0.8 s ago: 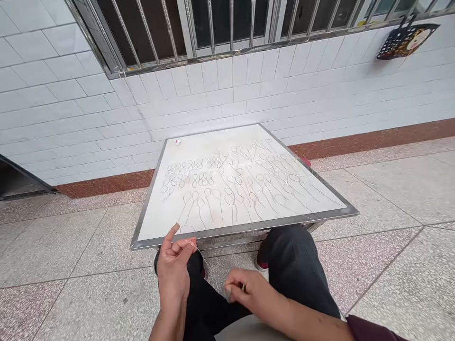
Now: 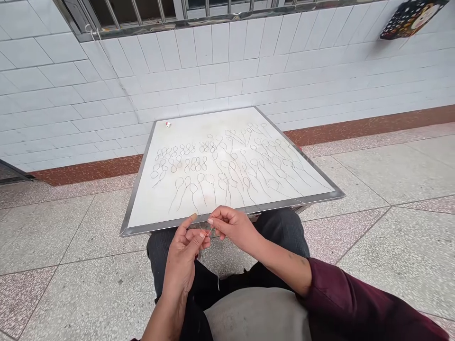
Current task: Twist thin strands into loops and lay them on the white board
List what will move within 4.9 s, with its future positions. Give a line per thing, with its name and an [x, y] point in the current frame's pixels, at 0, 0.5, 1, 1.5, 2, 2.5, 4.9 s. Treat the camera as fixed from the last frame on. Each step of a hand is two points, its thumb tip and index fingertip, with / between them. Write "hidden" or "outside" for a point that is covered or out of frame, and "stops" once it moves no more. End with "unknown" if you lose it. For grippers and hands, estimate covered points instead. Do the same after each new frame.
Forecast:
thin looped strand: [208, 230] [182, 225] [186, 219] [190, 214] [186, 223] [163, 199] [167, 190]
thin looped strand: [161, 176] [161, 176] [161, 176] [161, 176] [161, 176] [161, 176] [150, 191]
left hand: [205, 230]/[196, 216] [179, 216]/[170, 207] unknown
right hand: [206, 221]/[210, 224] [216, 219]/[215, 225] [250, 229]/[248, 236] [195, 198]/[192, 203] [193, 203]/[191, 213] [208, 224]/[205, 229] [248, 231]/[242, 234]

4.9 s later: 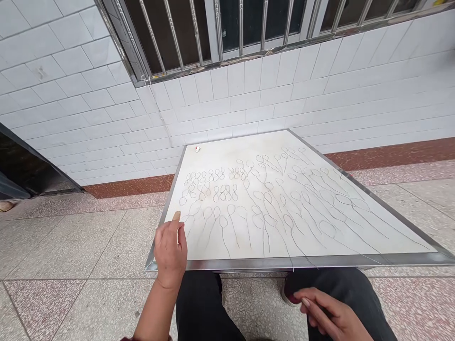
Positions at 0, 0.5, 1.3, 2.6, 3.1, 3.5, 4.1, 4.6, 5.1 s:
thin looped strand: [182, 224] [272, 292] [293, 323] [286, 320] [285, 321] [284, 321] [276, 317] [243, 299] [255, 308]
left hand: [180, 226]/[180, 214] [248, 305]/[259, 294] [290, 334]/[264, 286] [282, 326]/[263, 290] [285, 330]/[261, 288] [283, 326]/[260, 287] [266, 310]/[247, 280] [225, 286]/[204, 265] [246, 290]/[221, 265]
right hand: [302, 297]/[292, 296] [283, 281]/[266, 265] [285, 305]/[274, 297] [278, 305]/[278, 307] [278, 305]/[279, 312] [276, 306]/[276, 311] [275, 315]/[262, 299] [294, 303]/[294, 307] [260, 322]/[252, 310]

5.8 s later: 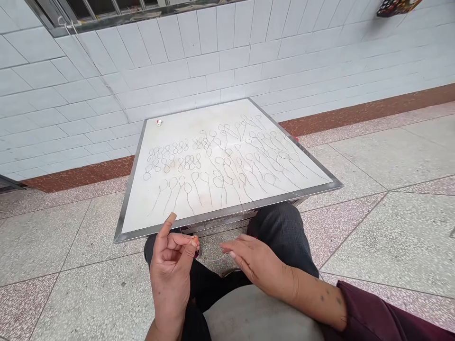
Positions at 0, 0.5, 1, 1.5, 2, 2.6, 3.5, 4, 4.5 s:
thin looped strand: [197, 246] [220, 256] [220, 256] [220, 258] [220, 257] [219, 257] [218, 253] [211, 242] [206, 238]
left hand: [197, 237]/[173, 215] [219, 248]/[197, 216] [222, 250]/[202, 219] [223, 251]/[207, 220] [223, 250]/[210, 221] [222, 249]/[211, 225] [220, 247]/[210, 225] [207, 240]/[195, 220] [205, 238]/[194, 220]
right hand: [229, 254]/[218, 251] [218, 248]/[215, 245] [217, 246]/[217, 249] [222, 252]/[217, 251] [221, 250]/[219, 253] [214, 250]/[217, 253] [213, 241]/[214, 249] [213, 227]/[211, 234] [209, 217]/[207, 232]

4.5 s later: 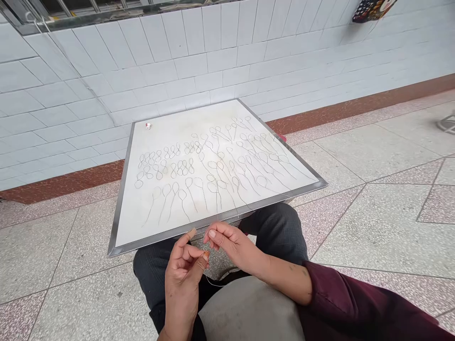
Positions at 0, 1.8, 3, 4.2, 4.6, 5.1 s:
thin looped strand: [206, 252] [205, 247] [202, 245] [170, 231] [178, 237] [177, 242]
left hand: [205, 251]/[193, 232] [204, 248]/[190, 227] [200, 247]/[184, 227] [166, 228]/[150, 219] [174, 237]/[157, 223] [172, 240]/[158, 227]
right hand: [209, 231]/[206, 245] [206, 233]/[197, 231] [204, 232]/[197, 233] [186, 259]/[179, 270] [187, 271]/[185, 272] [177, 285]/[185, 277]

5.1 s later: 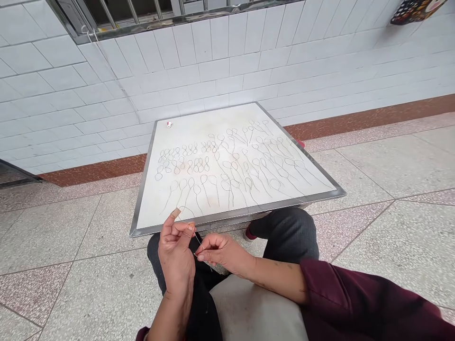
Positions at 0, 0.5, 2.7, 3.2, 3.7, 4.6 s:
thin looped strand: [193, 227] [187, 234] hidden [162, 190] stops
thin looped strand: [159, 176] [159, 176] [159, 176] [157, 177] [154, 178] [233, 221]
right hand: [194, 259]/[199, 256] [191, 275]/[197, 269] [281, 231]/[277, 229] unknown

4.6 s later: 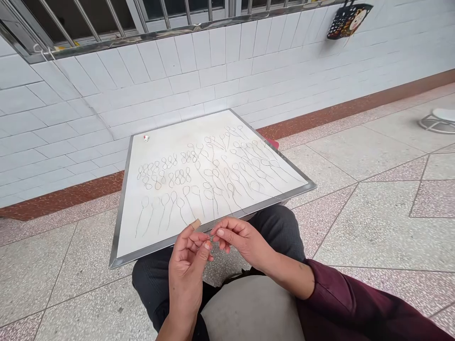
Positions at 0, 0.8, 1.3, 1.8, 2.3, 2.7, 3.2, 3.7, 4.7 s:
thin looped strand: [211, 238] [211, 244] [211, 245] [210, 244] [208, 249] [208, 247] [203, 245] [177, 241] [175, 235]
left hand: [207, 241]/[197, 224] [206, 249]/[197, 232] [210, 253]/[199, 234] [208, 251]/[198, 235] [205, 247]/[196, 233] [208, 248]/[197, 232] [197, 243]/[186, 232] [173, 236]/[160, 227] [171, 233]/[157, 226]
right hand: [215, 229]/[212, 235] [213, 238]/[212, 243] [213, 241]/[213, 246] [212, 242]/[215, 248] [209, 251]/[209, 251] [211, 248]/[211, 251] [212, 243]/[210, 244] [211, 244]/[216, 245] [216, 250]/[208, 254]

